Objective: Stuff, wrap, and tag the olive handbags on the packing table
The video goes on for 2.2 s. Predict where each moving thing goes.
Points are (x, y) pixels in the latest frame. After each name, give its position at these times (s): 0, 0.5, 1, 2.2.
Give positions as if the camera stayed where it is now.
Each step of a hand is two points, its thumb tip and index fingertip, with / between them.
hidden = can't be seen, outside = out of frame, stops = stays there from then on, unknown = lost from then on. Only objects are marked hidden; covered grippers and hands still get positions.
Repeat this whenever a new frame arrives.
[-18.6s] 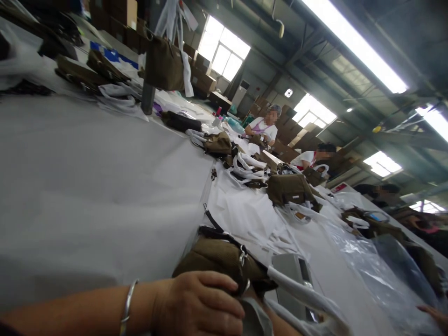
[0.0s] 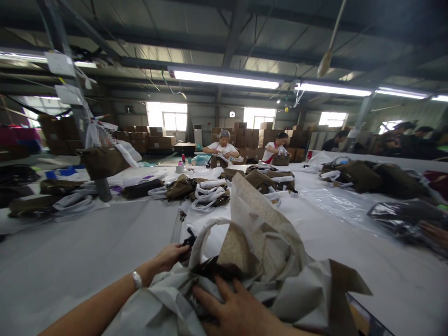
olive handbag with white-wrapped handles: (217, 303) (219, 327) outside (215, 320)
crumpled grey stuffing paper: (266, 257) (266, 256) (265, 254) (241, 280)
coiled dark strap with metal clasps: (189, 243) (192, 214) (220, 256) hidden
left hand: (192, 239)/(192, 245) (185, 221)/(189, 208) (213, 250)/(217, 235) (194, 289)/(208, 277)

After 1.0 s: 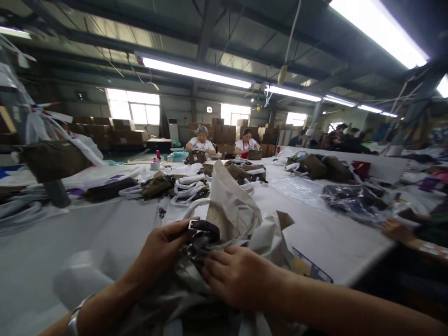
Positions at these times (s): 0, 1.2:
olive handbag with white-wrapped handles: (206, 313) (199, 283)
crumpled grey stuffing paper: (238, 229) (219, 251)
left hand: (195, 231)/(198, 220) (179, 263)/(192, 254)
right hand: (211, 281)/(209, 279) (219, 247)/(224, 249)

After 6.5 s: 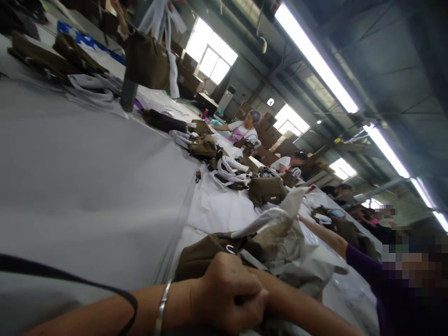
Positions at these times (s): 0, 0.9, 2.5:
olive handbag with white-wrapped handles: (209, 259) (268, 284) outside
crumpled grey stuffing paper: (290, 247) (336, 331) (336, 286)
left hand: (263, 302)/(246, 313) outside (306, 301)/(314, 260)
right hand: (222, 283)/(217, 281) outside/(343, 322) outside/(341, 321)

